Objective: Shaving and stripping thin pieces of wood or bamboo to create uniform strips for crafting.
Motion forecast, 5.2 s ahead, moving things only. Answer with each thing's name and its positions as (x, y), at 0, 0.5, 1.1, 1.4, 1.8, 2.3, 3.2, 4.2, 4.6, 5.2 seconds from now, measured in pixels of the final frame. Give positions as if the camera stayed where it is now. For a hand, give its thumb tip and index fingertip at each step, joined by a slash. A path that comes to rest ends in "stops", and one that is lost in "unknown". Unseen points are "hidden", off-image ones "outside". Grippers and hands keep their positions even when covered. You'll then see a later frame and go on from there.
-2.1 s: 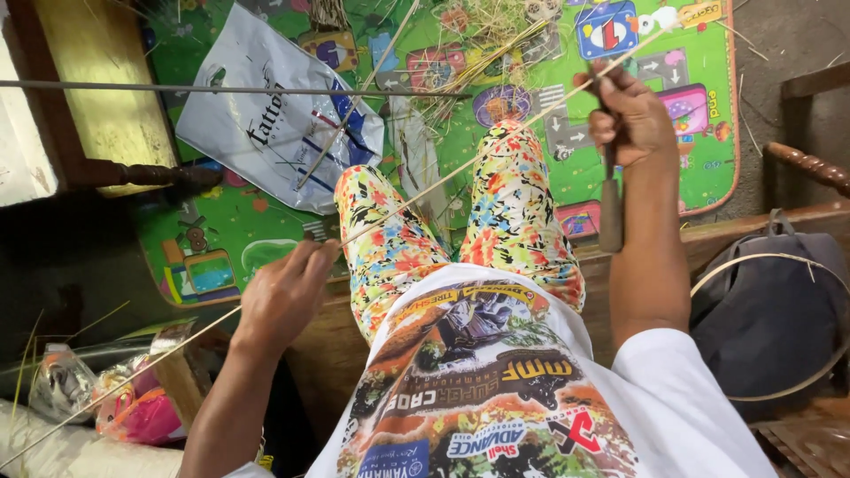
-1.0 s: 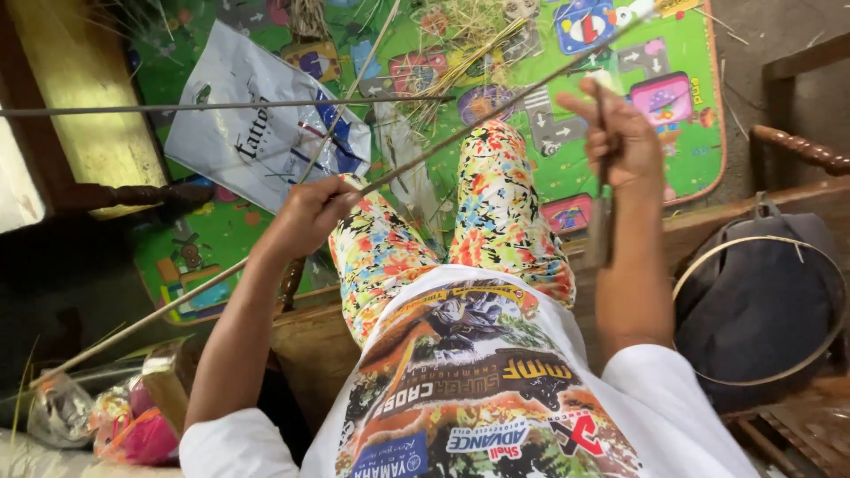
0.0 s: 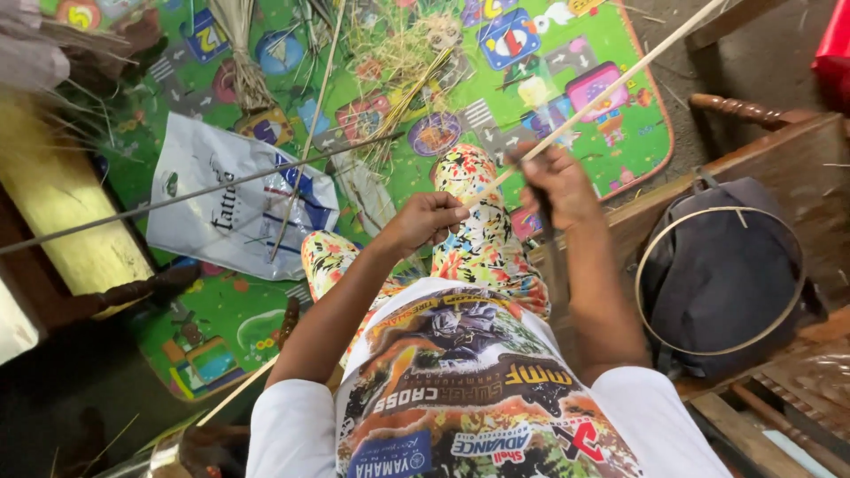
long thin bamboo strip: (478, 197) (490, 197) (400, 250) (348, 277) (340, 237) (403, 207) (296, 291) (368, 246) stops
knife with dark blade: (547, 226) (541, 243) (564, 230) (597, 204) (529, 231) (481, 238) (593, 178) (485, 232) (485, 234) (530, 200)
left hand: (463, 211)/(464, 212) (464, 216)/(464, 219) (361, 276)/(367, 277) (313, 300)/(322, 301) (363, 225)/(365, 227) (423, 205)/(424, 210) (298, 292)/(304, 301) (380, 247)/(383, 247) stops
right hand: (528, 165)/(525, 147) (518, 195)/(516, 174) (545, 172)/(543, 151) (589, 139)/(589, 122) (506, 160)/(504, 139) (444, 194)/(439, 175) (587, 107)/(590, 100) (454, 195)/(452, 190) (453, 194)/(456, 192) (529, 142)/(523, 130)

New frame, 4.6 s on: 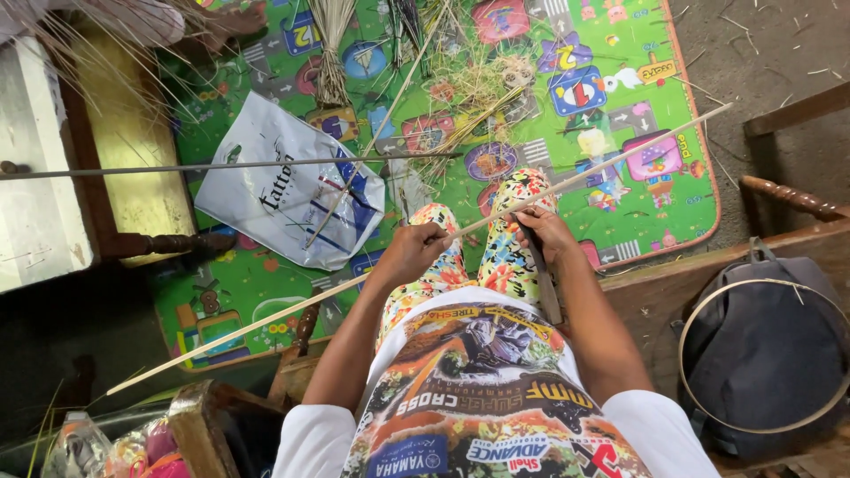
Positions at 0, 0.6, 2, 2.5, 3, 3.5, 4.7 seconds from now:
long thin bamboo strip: (432, 243) (440, 235) (472, 194) (471, 193) (476, 206) (445, 229) (481, 196)
knife with dark blade: (538, 258) (589, 234) (526, 230) (517, 245) (557, 236) (632, 204) (547, 243)
left hand: (448, 242)/(449, 243) (444, 238)/(447, 241) (481, 197)/(484, 202) (482, 194)/(484, 202) (486, 202)/(487, 210) (451, 231)/(453, 235) (496, 197)/(501, 202)
right hand: (514, 214)/(517, 212) (599, 178)/(595, 166) (515, 175)/(515, 163) (493, 191)/(493, 176) (531, 181)/(530, 166) (633, 136)/(637, 133) (520, 191)/(524, 167)

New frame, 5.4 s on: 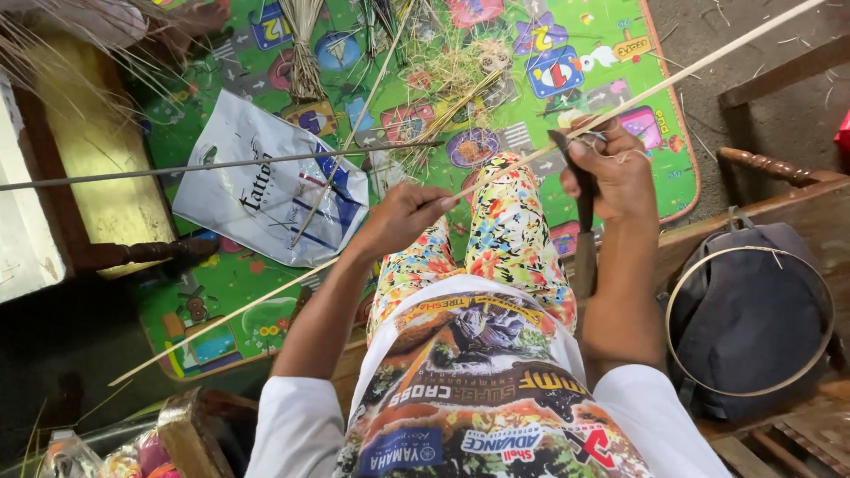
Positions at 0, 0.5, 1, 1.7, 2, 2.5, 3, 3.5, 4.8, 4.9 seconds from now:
long thin bamboo strip: (458, 195) (382, 226) (262, 155) (448, 139) (499, 140) (507, 147) (493, 160) (507, 160) (441, 192) (435, 197)
knife with dark blade: (586, 210) (668, 194) (717, 182) (509, 199) (519, 196) (558, 186) (515, 225) (581, 195) (549, 198) (562, 192)
left hand: (448, 204)/(461, 203) (356, 240)/(373, 240) (267, 168)/(273, 167) (422, 153)/(418, 153) (474, 193)/(474, 189) (420, 215)/(424, 219) (447, 207)/(455, 190) (397, 241)/(408, 236) (421, 212)/(433, 203) (407, 220)/(420, 213)
right hand: (572, 148)/(581, 130) (670, 124)/(682, 113) (746, 103)/(768, 94) (498, 136)/(491, 127) (514, 133)/(519, 136) (547, 124)/(554, 120) (480, 179)/(484, 160) (561, 131)/(567, 113) (524, 141)/(532, 125) (541, 130)/(549, 116)

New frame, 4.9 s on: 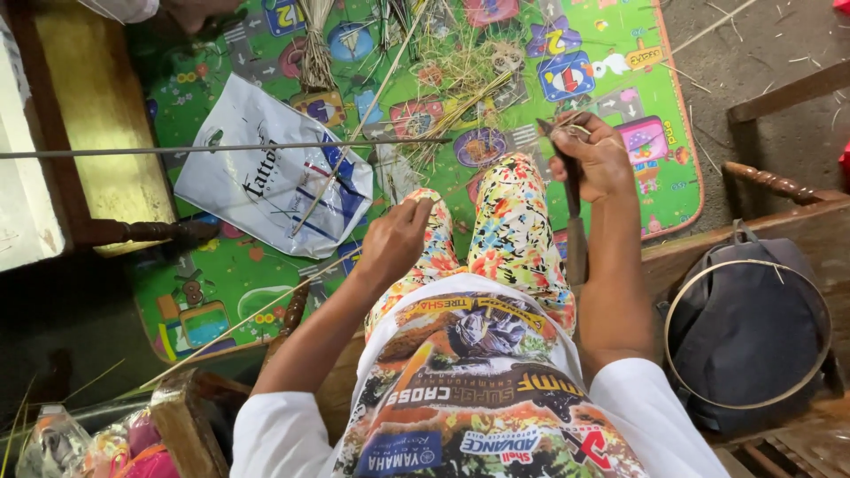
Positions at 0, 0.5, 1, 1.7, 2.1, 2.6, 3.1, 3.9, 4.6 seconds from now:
long thin bamboo strip: (445, 194) (444, 202) (390, 220) (487, 172) (533, 147) (514, 149) (502, 160) (475, 170) (429, 213)
knife with dark blade: (572, 197) (647, 175) (716, 165) (540, 205) (616, 176) (510, 233) (537, 213) (599, 180) (559, 197)
left hand: (416, 215)/(428, 209) (352, 246)/(366, 234) (291, 246)/(314, 243) (451, 197)/(460, 200) (381, 225)/(384, 230) (452, 199)/(456, 194) (431, 221)/(432, 222) (342, 242)/(344, 242) (456, 213)/(461, 200)
right hand: (556, 133)/(564, 119) (640, 108)/(649, 100) (728, 86)/(741, 76) (527, 146)/(529, 134) (609, 112)/(617, 100) (479, 184)/(485, 167) (515, 162)/(520, 147) (590, 117)/(600, 111) (545, 139)/(552, 123)

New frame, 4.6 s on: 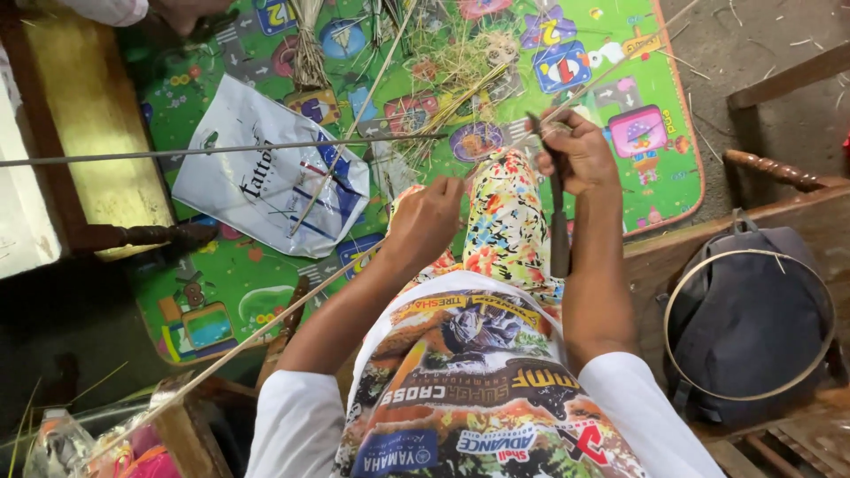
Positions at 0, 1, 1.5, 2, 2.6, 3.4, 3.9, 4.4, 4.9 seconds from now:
long thin bamboo strip: (425, 210) (290, 270) (448, 179) (534, 159) (535, 144) (514, 141) (496, 153) (480, 158) (463, 173)
knife with dark blade: (556, 190) (730, 155) (548, 208) (626, 176) (551, 205) (529, 210) (568, 184) (568, 178) (521, 213)
left hand: (452, 208)/(457, 195) (288, 269)/(307, 261) (434, 184)/(447, 196) (356, 232)/(354, 249) (415, 216)/(415, 214) (432, 212)/(439, 208) (376, 239)/(376, 243) (399, 226)/(387, 213) (451, 194)/(455, 189)
right hand: (540, 131)/(547, 115) (755, 82)/(761, 77) (536, 141)/(532, 121) (633, 108)/(639, 104) (538, 142)/(543, 138) (500, 158)/(503, 146) (546, 124)/(553, 113) (551, 116)/(559, 104) (493, 157)/(499, 143)

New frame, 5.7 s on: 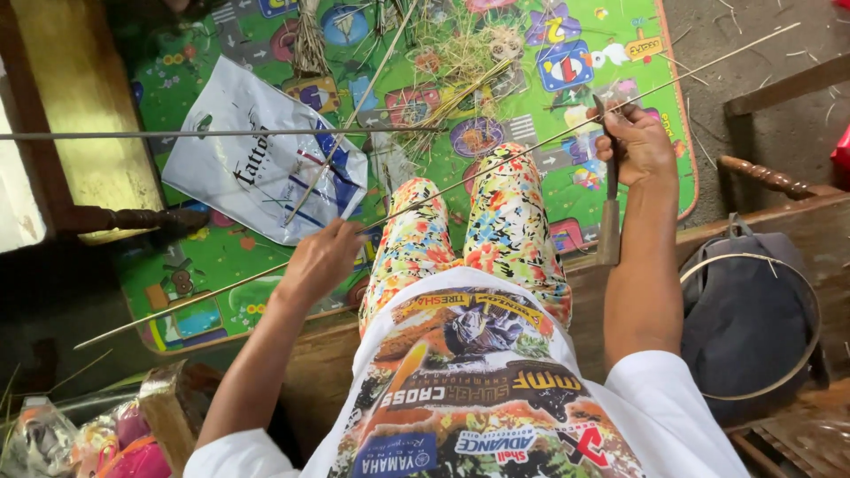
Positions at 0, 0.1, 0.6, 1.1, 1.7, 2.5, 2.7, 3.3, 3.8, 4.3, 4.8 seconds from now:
long thin bamboo strip: (445, 190) (437, 195) (427, 195) (369, 221) (303, 233) (343, 215) (343, 217) (344, 222) stops
knife with dark blade: (612, 177) (597, 182) (524, 213) (613, 183) (721, 157) (638, 181) (637, 182) (634, 182) (649, 193) (614, 225) (621, 227)
left hand: (363, 239)/(364, 230) (400, 228)/(395, 214) (461, 181)/(466, 181) (388, 216)/(398, 213) (308, 238)/(318, 228) (356, 217)/(357, 214) (356, 217)/(359, 213) (358, 220)/(360, 218) (361, 221)/(363, 216) (362, 218)/(366, 218) (371, 219)/(372, 219)
right hand: (599, 116)/(606, 108) (586, 118)/(594, 109) (500, 157)/(508, 144) (604, 123)/(611, 113) (730, 105)/(744, 106) (645, 116)/(646, 108) (645, 117)/(645, 108) (651, 118)/(650, 117) (686, 118)/(668, 110) (596, 179)/(609, 162) (595, 172)/(600, 166)

